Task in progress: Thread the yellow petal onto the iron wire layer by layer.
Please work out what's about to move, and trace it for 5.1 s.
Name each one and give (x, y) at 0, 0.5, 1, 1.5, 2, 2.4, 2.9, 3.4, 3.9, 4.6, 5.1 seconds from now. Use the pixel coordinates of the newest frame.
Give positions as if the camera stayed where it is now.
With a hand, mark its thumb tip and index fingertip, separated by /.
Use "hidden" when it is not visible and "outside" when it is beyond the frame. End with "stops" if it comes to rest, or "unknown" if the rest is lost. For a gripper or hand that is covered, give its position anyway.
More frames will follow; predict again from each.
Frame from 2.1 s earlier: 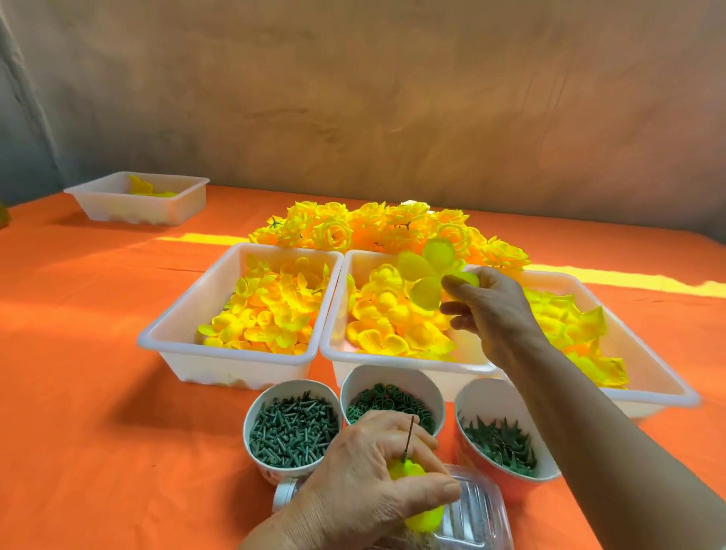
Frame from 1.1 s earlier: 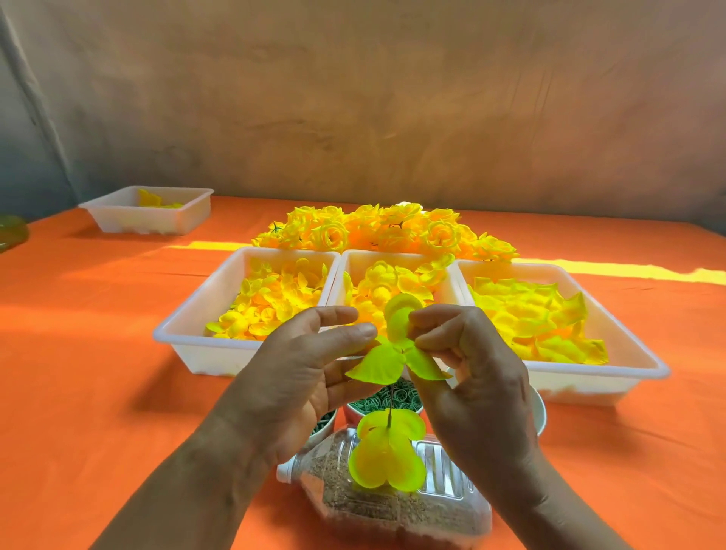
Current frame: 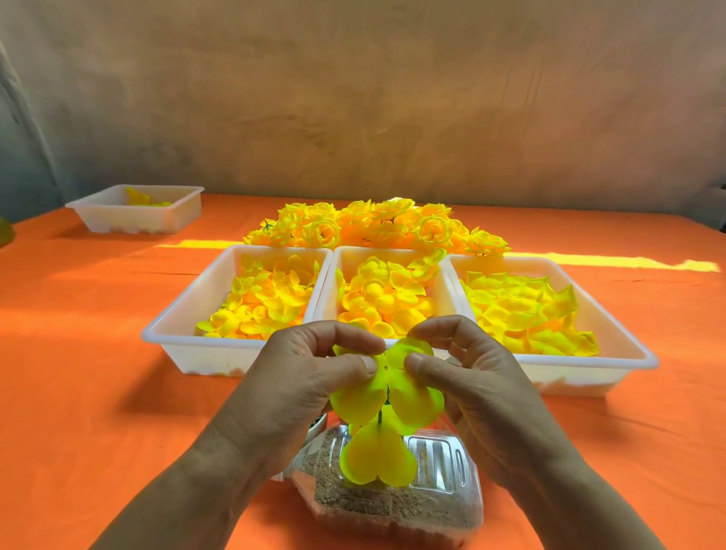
yellow round-lobed petal layer: (386, 380) (378, 385) (381, 388) (386, 400) (381, 421) (381, 433) (384, 438) (387, 449) stops
left hand: (376, 366)/(390, 351) (378, 387)/(383, 358) (390, 396)/(393, 360) (377, 396)/(386, 375) (375, 421)/(386, 400) (380, 432)/(383, 417) (420, 413)/(408, 364) (428, 419)/(423, 429) (429, 424)/(426, 429) (431, 432)/(425, 433) (425, 434)/(420, 434)
right hand: (405, 367)/(407, 336) (395, 374)/(396, 344) (400, 379)/(397, 347) (396, 381)/(398, 353) (388, 393)/(395, 364) (386, 401)/(392, 371) (395, 375)/(398, 361) (407, 367)/(409, 353) (398, 369)/(398, 353) (518, 305)/(521, 290) (513, 295)/(510, 292)

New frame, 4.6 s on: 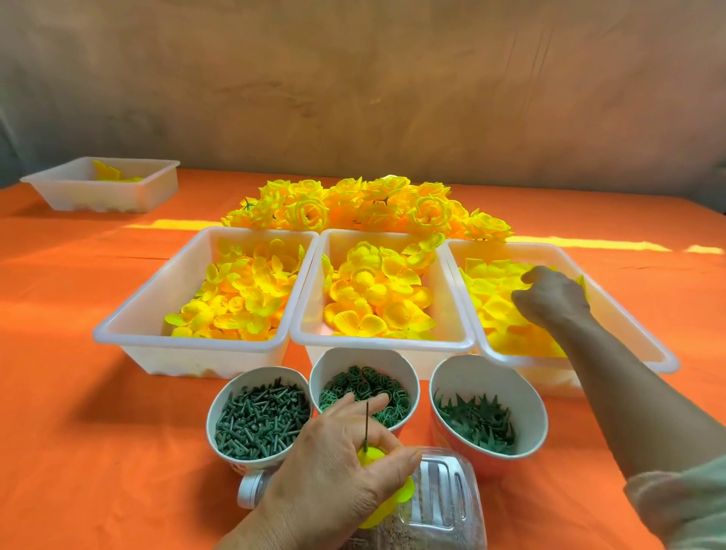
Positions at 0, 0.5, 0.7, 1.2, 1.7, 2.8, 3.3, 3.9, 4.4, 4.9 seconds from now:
yellow round-lobed petal layer: (377, 476) (376, 476) (378, 477) (384, 491) (385, 492) (365, 537) stops
yellow pointed petal layer: hidden hidden (515, 266) (517, 275) (564, 253) (358, 336) (358, 348) (365, 416) (366, 413) (368, 425)
left hand: (429, 462)/(422, 461) (421, 459)/(416, 460) (421, 454)/(417, 459) (443, 470)/(425, 449) (437, 461)/(423, 449) (349, 337)/(373, 310) (353, 361)/(377, 324) (356, 421)/(377, 381) (360, 411)/(372, 372) (367, 426)/(378, 379)
right hand: (523, 297)/(526, 281) (517, 286)/(514, 283) (531, 266)/(526, 263) (540, 262)/(540, 259) (579, 240)/(572, 250) (385, 379)/(371, 321) (399, 339)/(392, 277) (393, 395)/(381, 388) (393, 392)/(381, 386) (381, 403)/(383, 397)

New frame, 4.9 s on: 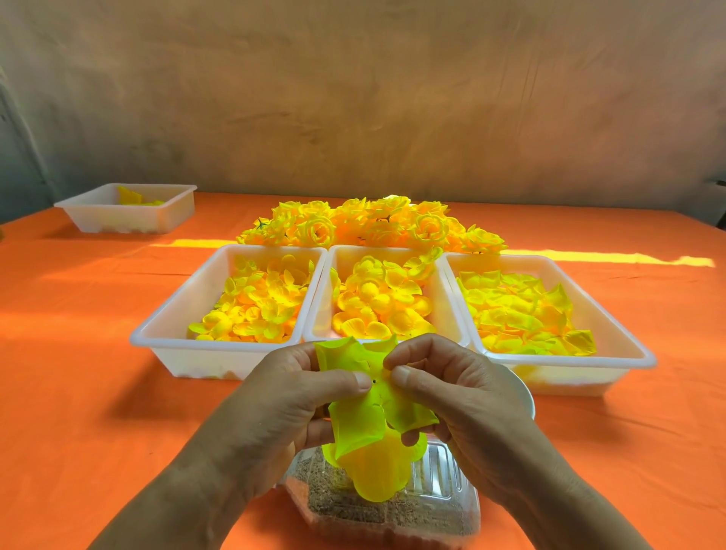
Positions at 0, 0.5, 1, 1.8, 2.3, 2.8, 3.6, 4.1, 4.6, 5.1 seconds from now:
yellow pointed petal layer: (373, 388) (375, 392) (376, 404) (374, 429) (373, 436) (374, 443) hidden hidden hidden (377, 458)
left hand: (373, 395)/(382, 363) (374, 400)/(387, 363) (374, 407)/(385, 379) (365, 428)/(363, 395) (362, 431)/(355, 404) (370, 416)/(363, 358) unknown
right hand: (384, 377)/(385, 372) (393, 384)/(386, 376) (393, 394)/(383, 387) (387, 416)/(376, 412) (385, 425)/(381, 425) (434, 371)/(433, 390) unknown

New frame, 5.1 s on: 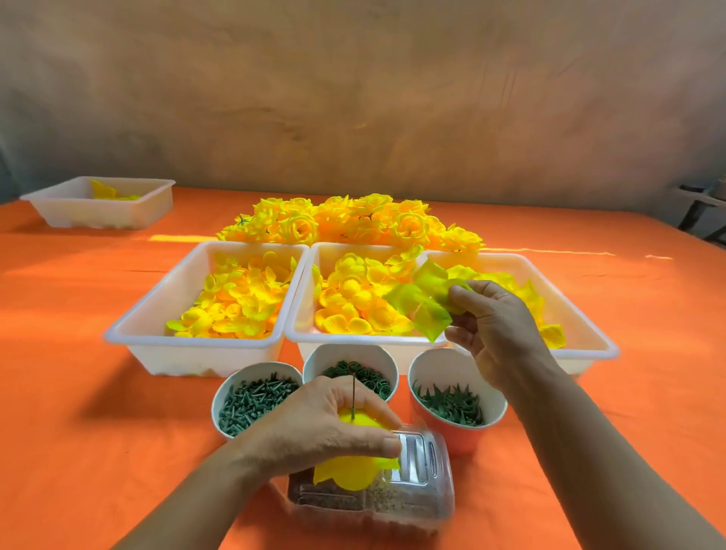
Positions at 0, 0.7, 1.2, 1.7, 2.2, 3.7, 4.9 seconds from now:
yellow pointed petal layer: (355, 448) (346, 466) stops
yellow pointed petal layer: (427, 298) (394, 314) (355, 354) (356, 368) (354, 376) (354, 412) (353, 433)
left hand: (411, 448)/(405, 425) (291, 318)/(342, 313) (348, 354)/(338, 322) (343, 364)/(339, 330) (354, 373)/(341, 328) (350, 412)/(348, 374) (390, 437)/(387, 403)
right hand: (447, 290)/(453, 286) (419, 300)/(429, 285) (374, 337)/(379, 321) (347, 369)/(370, 329) (355, 375)/(370, 339) (354, 406)/(364, 374) (399, 349)/(405, 351)

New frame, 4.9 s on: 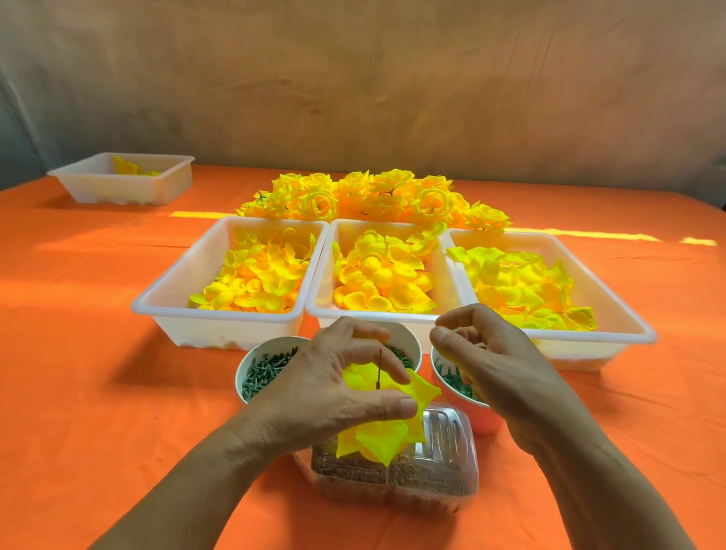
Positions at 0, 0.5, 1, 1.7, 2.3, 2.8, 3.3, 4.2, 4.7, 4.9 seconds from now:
yellow pointed petal layer: hidden hidden hidden (519, 235) (441, 262) (358, 273) (358, 296) (377, 338) (379, 344) (381, 345)
left hand: (418, 412)/(414, 378) (422, 444)/(425, 381) (415, 422)/(421, 386) (423, 423)/(423, 387) (337, 312)/(371, 297) (358, 253)/(379, 275) (364, 290)/(369, 286) (371, 336)/(379, 308) (373, 347)/(382, 317) (383, 357)/(382, 321)
right hand: (426, 325)/(432, 327) (486, 285)/(484, 282) (486, 250)/(486, 254) (538, 214)/(546, 225) (448, 255)/(464, 234) unknown

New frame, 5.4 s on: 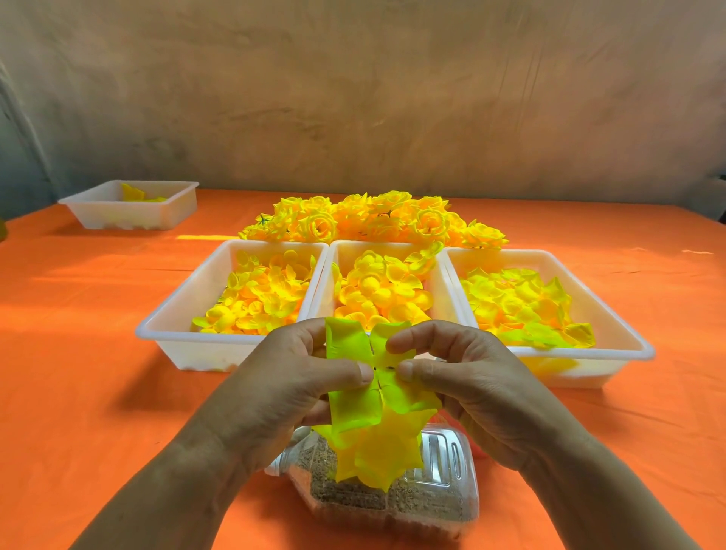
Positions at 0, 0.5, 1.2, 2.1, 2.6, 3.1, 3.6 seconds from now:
yellow pointed petal layer: (377, 371) (375, 371) (375, 376) (373, 375) (374, 398) (374, 420) (375, 425)
left hand: (368, 377)/(375, 341) (368, 380)/(374, 346) (377, 390)/(375, 346) (370, 386)/(370, 345) (369, 393)/(369, 362) (367, 412)/(370, 379) (374, 384)/(390, 356)
right hand: (390, 378)/(383, 353) (393, 379)/(381, 355) (390, 381)/(378, 358) (390, 381)/(383, 358) (392, 391)/(374, 374) (380, 411)/(370, 392) (405, 365)/(396, 358)

